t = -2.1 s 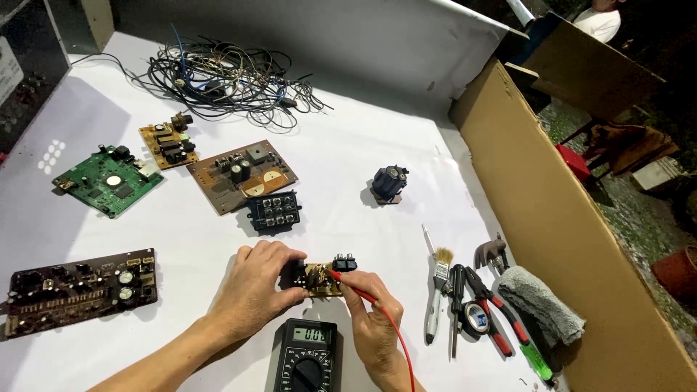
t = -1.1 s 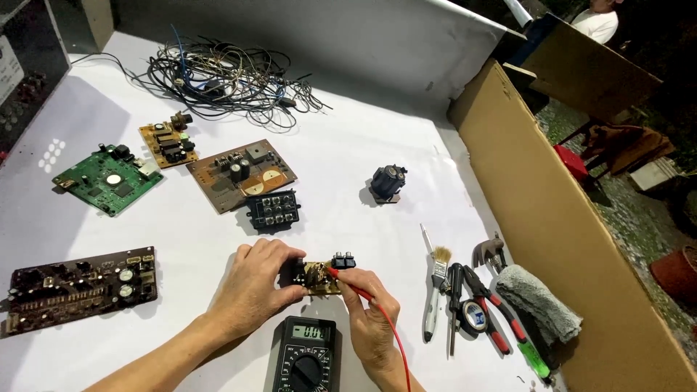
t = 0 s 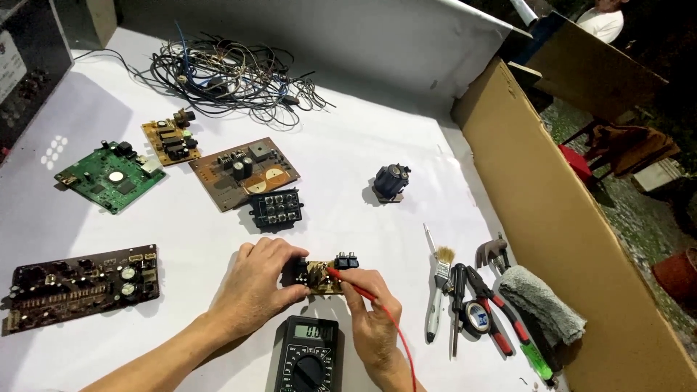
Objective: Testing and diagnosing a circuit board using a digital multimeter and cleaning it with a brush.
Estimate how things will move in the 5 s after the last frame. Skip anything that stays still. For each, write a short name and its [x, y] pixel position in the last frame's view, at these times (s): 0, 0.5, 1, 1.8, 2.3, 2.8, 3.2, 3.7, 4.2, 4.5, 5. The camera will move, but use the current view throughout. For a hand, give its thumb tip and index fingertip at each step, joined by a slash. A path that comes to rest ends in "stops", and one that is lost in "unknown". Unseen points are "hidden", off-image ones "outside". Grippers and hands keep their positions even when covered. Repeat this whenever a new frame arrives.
right hand: [345, 283]/[337, 273] [343, 283]/[336, 275] [341, 285]/[334, 278] [346, 286]/[336, 280] [341, 286]/[333, 277] [344, 285]/[337, 278] [345, 283]/[338, 274] [347, 285]/[342, 281] [348, 286]/[341, 281] [347, 286]/[340, 281] [357, 286]/[347, 287]

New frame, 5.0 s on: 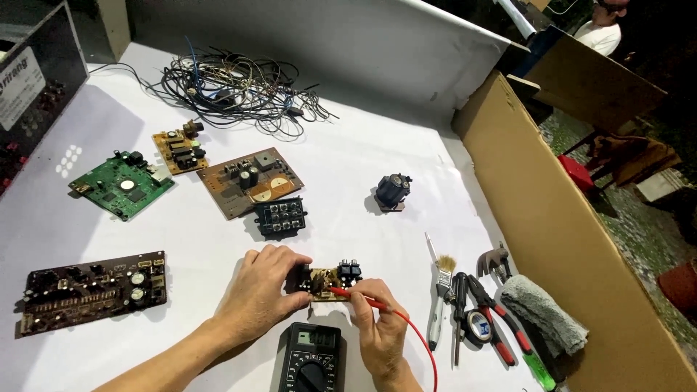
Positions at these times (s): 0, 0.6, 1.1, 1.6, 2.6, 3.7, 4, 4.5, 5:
red multimeter test probe: [357, 298] [353, 302] [349, 300] [347, 301] stops
right hand: [359, 294]/[349, 295] [347, 296]/[338, 297] [343, 297]/[336, 292] [339, 298]/[330, 294] [342, 298]/[333, 295] stops

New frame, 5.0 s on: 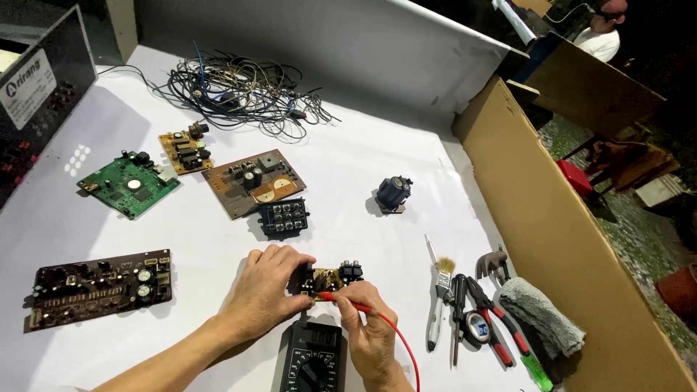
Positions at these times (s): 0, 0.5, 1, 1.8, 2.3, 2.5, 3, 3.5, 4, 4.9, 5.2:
right hand: [343, 298]/[334, 299] [345, 297]/[335, 296] [335, 299]/[329, 295] [337, 299]/[330, 304] [335, 300]/[330, 300] [333, 300]/[328, 301] [335, 298]/[331, 301] [331, 300]/[326, 300] stops

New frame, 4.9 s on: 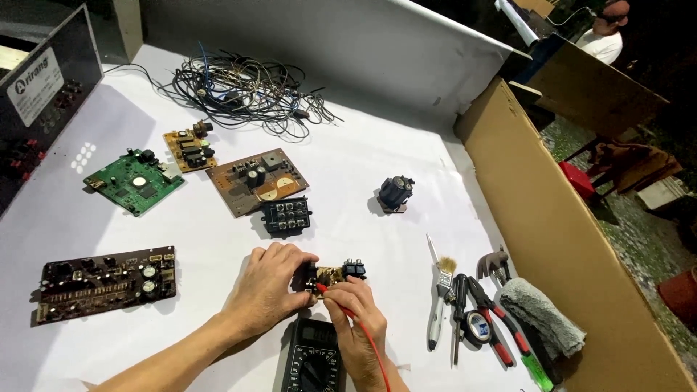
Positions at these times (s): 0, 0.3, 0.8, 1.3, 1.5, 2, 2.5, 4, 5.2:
right hand: [330, 301]/[325, 301] [330, 300]/[326, 300] [332, 300]/[328, 299] [338, 301]/[332, 300] stops

